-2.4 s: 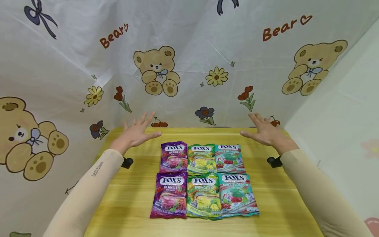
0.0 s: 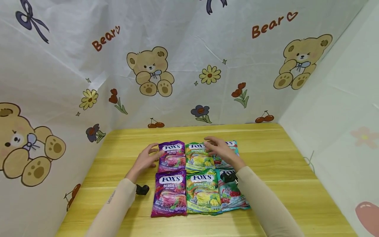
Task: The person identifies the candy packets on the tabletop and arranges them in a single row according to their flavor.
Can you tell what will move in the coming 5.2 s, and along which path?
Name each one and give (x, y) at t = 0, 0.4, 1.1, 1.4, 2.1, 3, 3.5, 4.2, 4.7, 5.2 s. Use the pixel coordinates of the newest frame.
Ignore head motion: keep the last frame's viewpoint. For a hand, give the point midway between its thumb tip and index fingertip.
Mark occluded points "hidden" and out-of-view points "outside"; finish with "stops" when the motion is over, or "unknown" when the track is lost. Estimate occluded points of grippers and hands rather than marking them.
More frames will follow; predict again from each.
purple Fox's Berries candy packet: (172, 156) (172, 156) (171, 156) (171, 155) (168, 155) (167, 155) (167, 155) (163, 149) (154, 143) (146, 140)
left hand: (162, 148) (163, 151) (161, 154) (161, 154) (159, 155) (159, 155) (159, 153) (155, 149) (148, 146) (139, 143)
right hand: (207, 141) (198, 145) (187, 151) (185, 152) (179, 152) (179, 151) (177, 151) (173, 148) (165, 145) (157, 143)

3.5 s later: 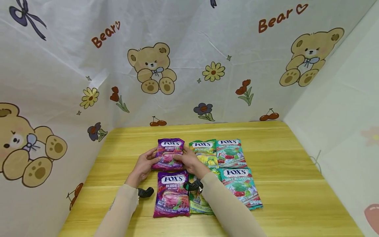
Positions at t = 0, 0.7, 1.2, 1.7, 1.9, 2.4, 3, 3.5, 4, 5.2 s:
purple Fox's Berries candy packet: (169, 154) (165, 148) (156, 142) (147, 139) (145, 138) (141, 137) (141, 139) stops
left hand: (161, 152) (157, 148) (150, 145) (141, 142) (139, 141) (136, 139) (135, 141) (133, 141) (133, 142) (125, 154)
right hand: (179, 150) (175, 147) (167, 144) (159, 142) (157, 142) (154, 144) (154, 148) (152, 148) (152, 148) (167, 153)

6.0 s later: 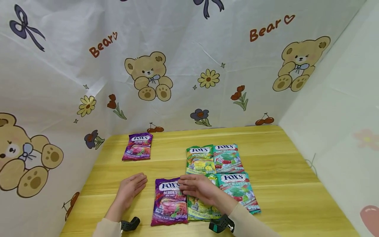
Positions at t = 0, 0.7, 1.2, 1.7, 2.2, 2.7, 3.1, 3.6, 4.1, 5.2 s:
purple Fox's Berries candy packet: (170, 201) (170, 201) (170, 201) (170, 200) (169, 200) (167, 200) (167, 197) (168, 192) (171, 185) (166, 161)
left hand: (144, 176) (152, 192) (153, 194) (155, 193) (157, 192) (158, 192) (156, 189) (158, 185) (159, 178) (157, 159)
right hand: (184, 180) (194, 197) (190, 200) (189, 197) (185, 196) (183, 196) (181, 195) (182, 192) (180, 185) (177, 162)

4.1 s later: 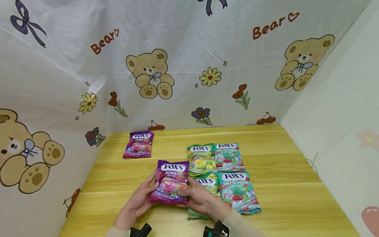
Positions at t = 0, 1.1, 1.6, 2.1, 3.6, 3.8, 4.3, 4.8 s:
purple Fox's Berries candy packet: (171, 183) (167, 159) (166, 152) (166, 145) stops
left hand: (159, 176) (157, 158) (157, 152) (156, 145) (152, 143) (152, 143) (151, 143) (155, 145)
right hand: (180, 184) (177, 160) (176, 154) (176, 147) stops

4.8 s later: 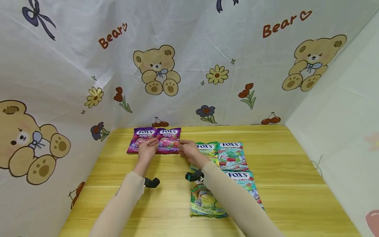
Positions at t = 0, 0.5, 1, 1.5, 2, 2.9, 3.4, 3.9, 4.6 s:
yellow-green Fox's Spring Tea candy packet: (207, 155) (207, 155) (207, 155) (207, 155) (206, 157) (205, 156) (206, 155) (203, 147) (195, 140)
left hand: (160, 142) (177, 154) (189, 160) (191, 160) (191, 159) (195, 157) (197, 154) (194, 148) (186, 141)
right hand: (182, 143) (192, 151) (209, 156) (222, 155) (226, 157) (221, 156) (219, 156) (216, 150) (206, 142)

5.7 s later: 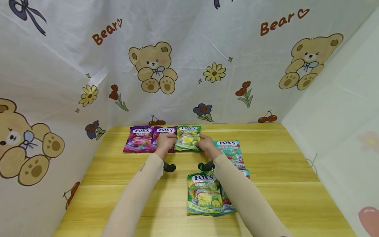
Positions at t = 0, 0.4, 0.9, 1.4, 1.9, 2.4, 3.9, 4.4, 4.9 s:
left hand: (179, 139) (178, 138) (178, 139) (177, 146) (183, 164) (186, 176) (189, 187) (192, 188) (193, 187)
right hand: (200, 140) (201, 140) (204, 141) (208, 145) (216, 161) (225, 174) (222, 184) (220, 185) (219, 186)

